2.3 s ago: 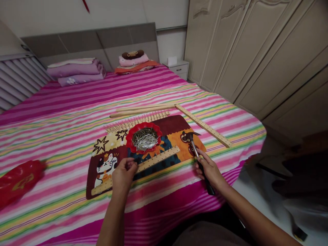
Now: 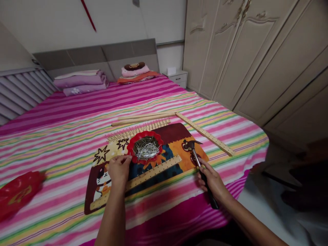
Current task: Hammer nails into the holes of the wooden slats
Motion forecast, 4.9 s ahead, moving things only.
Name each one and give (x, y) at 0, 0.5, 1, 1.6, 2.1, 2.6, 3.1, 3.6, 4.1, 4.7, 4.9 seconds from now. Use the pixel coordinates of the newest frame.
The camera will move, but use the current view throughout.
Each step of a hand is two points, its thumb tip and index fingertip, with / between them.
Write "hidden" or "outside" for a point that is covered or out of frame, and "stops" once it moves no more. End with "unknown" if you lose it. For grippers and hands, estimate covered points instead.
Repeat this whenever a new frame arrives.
claw hammer with black grip: (202, 172) (202, 172) (202, 172) (157, 195) (178, 176) (202, 171) stops
small metal nail: (131, 157) (131, 178) (134, 179) (137, 181) (136, 180) hidden hidden hidden hidden hidden hidden
small metal nail: hidden hidden hidden hidden hidden hidden hidden (132, 158) (118, 193) (123, 186) (126, 184)
left hand: (130, 156)/(130, 157) (130, 178)/(128, 177) (133, 178)/(132, 178) (134, 181)/(135, 181) (135, 180)/(135, 180) (130, 163)/(131, 161) (142, 157)/(145, 158) (130, 162)/(128, 163) (115, 199)/(116, 199) (121, 187)/(121, 185) (126, 183)/(124, 183)
right hand: (199, 166)/(197, 158) (198, 166)/(197, 157) (199, 167)/(197, 158) (159, 196)/(144, 183) (177, 177)/(170, 164) (200, 165)/(198, 158) stops

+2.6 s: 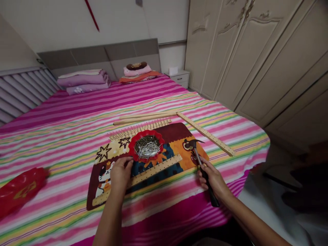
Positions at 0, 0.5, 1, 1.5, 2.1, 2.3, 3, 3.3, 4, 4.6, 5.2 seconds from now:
claw hammer with black grip: (202, 170) (203, 170) (202, 170) (202, 170) (203, 170) (202, 170) (201, 170) (186, 177) (167, 177) (202, 171) (202, 171)
small metal nail: hidden hidden (134, 157) (119, 190) (125, 183) (127, 182) (131, 180) (132, 181) (132, 180) hidden hidden
left hand: (132, 161)/(133, 160) (143, 156)/(146, 157) (131, 160)/(130, 161) (116, 196)/(117, 196) (123, 184)/(122, 182) (127, 181)/(125, 180) (129, 179)/(130, 181) (130, 180)/(132, 181) (130, 181)/(132, 182) (137, 151)/(139, 152) (138, 150)/(139, 151)
right hand: (200, 164)/(198, 157) (200, 164)/(199, 157) (200, 165)/(198, 157) (199, 166)/(198, 158) (199, 165)/(198, 157) (198, 165)/(198, 157) (198, 166)/(197, 157) (182, 175)/(177, 162) (166, 178)/(159, 164) (198, 164)/(197, 156) (198, 163)/(196, 156)

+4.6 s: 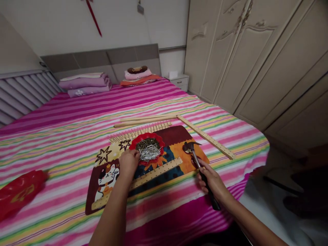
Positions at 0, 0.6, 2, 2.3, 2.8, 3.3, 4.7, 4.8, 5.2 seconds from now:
claw hammer with black grip: (202, 174) (202, 174) (201, 173) (201, 173) (184, 184) (145, 199) (203, 235) (207, 232) (222, 211)
wooden slat with holes: (139, 181) (139, 181) (139, 181) (139, 181) (139, 181) (139, 181) (158, 170) (158, 171) (154, 173)
left hand: (138, 153)/(139, 154) (138, 152)/(139, 153) (122, 185)/(119, 182) (125, 182)/(122, 183) (126, 186)/(125, 186) (126, 186)/(127, 188) (138, 181)/(138, 175) (137, 182)/(137, 173) (145, 154)/(147, 153)
right hand: (199, 167)/(197, 159) (199, 166)/(197, 158) (197, 169)/(196, 160) (197, 169)/(195, 160) (180, 179)/(174, 165) (144, 200)/(131, 190) (198, 237)/(184, 214) (202, 232)/(188, 208) (221, 206)/(211, 191)

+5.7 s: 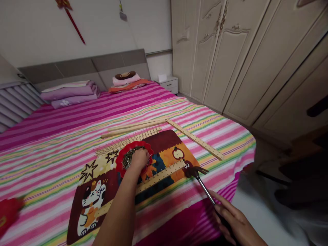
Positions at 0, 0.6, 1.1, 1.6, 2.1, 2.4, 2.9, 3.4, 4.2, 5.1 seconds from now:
claw hammer with black grip: (215, 207) (213, 214) (210, 215) (207, 220) (195, 220) (193, 220) (172, 215) (144, 210) (191, 216) (191, 217)
small metal nail: hidden hidden (121, 161) (111, 188) (121, 193) (123, 193) (126, 194) (126, 194) hidden hidden
left hand: (147, 155)/(148, 157) (147, 159)/(149, 159) (123, 162)/(119, 158) (111, 191)/(111, 188) (121, 192)/(119, 191) (123, 192)/(122, 191) (124, 195)/(125, 194) (125, 195)/(126, 198) (128, 171)/(131, 167) (112, 178)/(112, 181)
right hand: (214, 201)/(207, 190) (210, 211)/(203, 194) (208, 211)/(200, 195) (204, 217)/(198, 195) (191, 220)/(185, 198) (188, 220)/(182, 198) (167, 215)/(163, 196) (142, 213)/(131, 199) (187, 216)/(180, 197) (187, 215)/(180, 197)

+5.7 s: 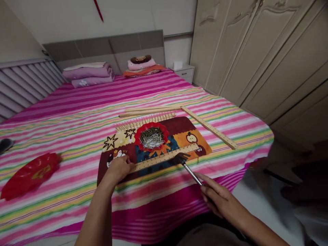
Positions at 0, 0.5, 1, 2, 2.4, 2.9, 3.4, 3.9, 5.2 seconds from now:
claw hammer with black grip: (202, 187) (202, 188) (195, 186) (163, 173) (201, 177) (202, 180) (200, 181) (199, 184) (193, 185)
small metal nail: hidden hidden hidden hidden hidden hidden (129, 150) (129, 165) (134, 165)
left hand: (132, 164)/(129, 167) (134, 161)/(132, 163) (137, 164)/(136, 165) (139, 164)/(139, 165) (142, 150)/(143, 149) (148, 146)/(149, 148) (132, 149)/(128, 147) (130, 164)/(129, 163) (134, 164)/(135, 165)
right hand: (200, 184)/(192, 173) (199, 185)/(191, 173) (191, 184)/(184, 172) (163, 174)/(153, 162) (198, 174)/(192, 164) (200, 176)/(193, 166) (198, 178)/(191, 167) (197, 181)/(190, 169) (190, 183)/(183, 171)

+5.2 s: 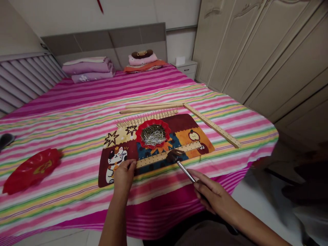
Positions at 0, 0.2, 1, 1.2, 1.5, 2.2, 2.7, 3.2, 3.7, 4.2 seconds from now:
claw hammer with black grip: (196, 184) (182, 180) (173, 180) (194, 189) (204, 187) (202, 188) (200, 190) (200, 190) (199, 191) (197, 191)
small metal nail: hidden hidden hidden hidden hidden (145, 138) (126, 163) (125, 166) (129, 164) (132, 163)
left hand: (135, 161)/(136, 162) (136, 162)/(138, 164) (137, 163)/(137, 163) (138, 153)/(137, 152) (147, 142)/(148, 142) (145, 139)/(145, 140) (127, 165)/(124, 164) (125, 167)/(125, 169) (130, 162)/(126, 163) (132, 163)/(130, 164)
right hand: (193, 181)/(186, 169) (180, 179)/(172, 167) (173, 182)/(161, 171) (193, 188)/(182, 176) (202, 185)/(191, 174) (199, 185)/(189, 174) (198, 188)/(188, 176) (197, 189)/(187, 176) (196, 190)/(186, 177) (193, 190)/(184, 178)

